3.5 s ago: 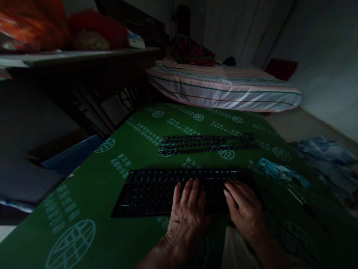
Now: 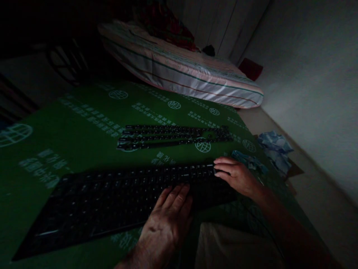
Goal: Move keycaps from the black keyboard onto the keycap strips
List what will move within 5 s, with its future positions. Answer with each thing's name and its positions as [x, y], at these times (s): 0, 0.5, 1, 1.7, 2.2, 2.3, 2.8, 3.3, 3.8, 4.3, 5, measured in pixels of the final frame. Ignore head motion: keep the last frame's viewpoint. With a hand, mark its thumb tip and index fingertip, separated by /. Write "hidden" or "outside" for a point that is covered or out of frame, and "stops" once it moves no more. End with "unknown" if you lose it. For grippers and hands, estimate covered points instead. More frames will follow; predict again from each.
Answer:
right hand: [217, 172]/[211, 170] [219, 172]/[215, 169] [219, 173]/[215, 170] [218, 173]/[214, 170] [219, 173]/[213, 170] [219, 173]/[214, 170] [218, 173]/[213, 170] [218, 174]/[212, 170] [218, 181]/[215, 167] stops

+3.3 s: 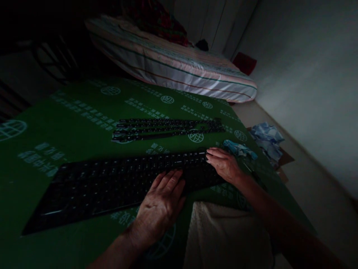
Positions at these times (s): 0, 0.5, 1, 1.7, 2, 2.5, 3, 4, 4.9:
right hand: [208, 161]/[203, 159] [208, 168]/[205, 155] [209, 166]/[206, 155] [209, 165]/[206, 155] [209, 166]/[206, 155] [208, 166]/[206, 155] [209, 166]/[206, 158] [223, 206]/[214, 197] [211, 210]/[200, 200]

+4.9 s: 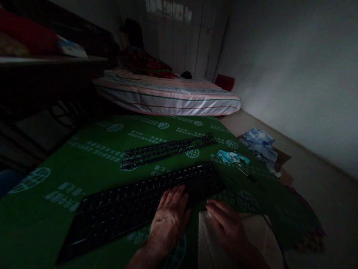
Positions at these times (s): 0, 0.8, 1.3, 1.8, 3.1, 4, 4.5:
left hand: [186, 207]/[188, 196] [183, 207]/[187, 195] [187, 208]/[189, 197] [189, 213]/[190, 199] [189, 212]/[190, 199] [186, 213]/[193, 208] [189, 216]/[196, 210]

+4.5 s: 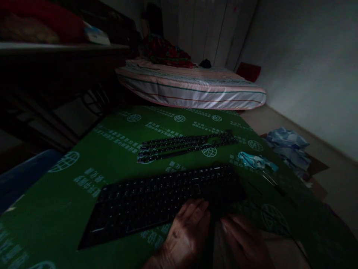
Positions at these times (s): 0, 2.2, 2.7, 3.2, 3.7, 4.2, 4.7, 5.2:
small black keycap: hidden [225, 129] [224, 129] [231, 138] [230, 170] stops
right hand: [230, 232]/[219, 221] [224, 129]/[223, 127] [223, 130]/[222, 128] [231, 140]/[227, 138] [230, 172]/[225, 169] stops

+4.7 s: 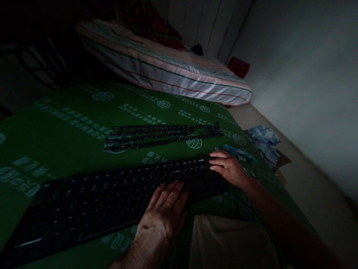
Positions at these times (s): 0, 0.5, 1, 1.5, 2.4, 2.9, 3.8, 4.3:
right hand: [211, 166]/[208, 164] [211, 166]/[208, 163] [211, 167]/[208, 164] [211, 166]/[208, 165] [214, 175]/[207, 163] [212, 177]/[207, 163] [215, 176]/[212, 165] [220, 168]/[216, 159]

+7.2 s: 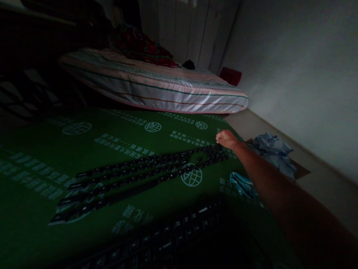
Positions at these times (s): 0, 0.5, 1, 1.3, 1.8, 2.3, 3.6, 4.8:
small black keycap: [219, 140] [219, 137] outside outside outside outside outside [229, 208]
right hand: [218, 142]/[216, 142] [218, 140]/[215, 137] outside outside unknown

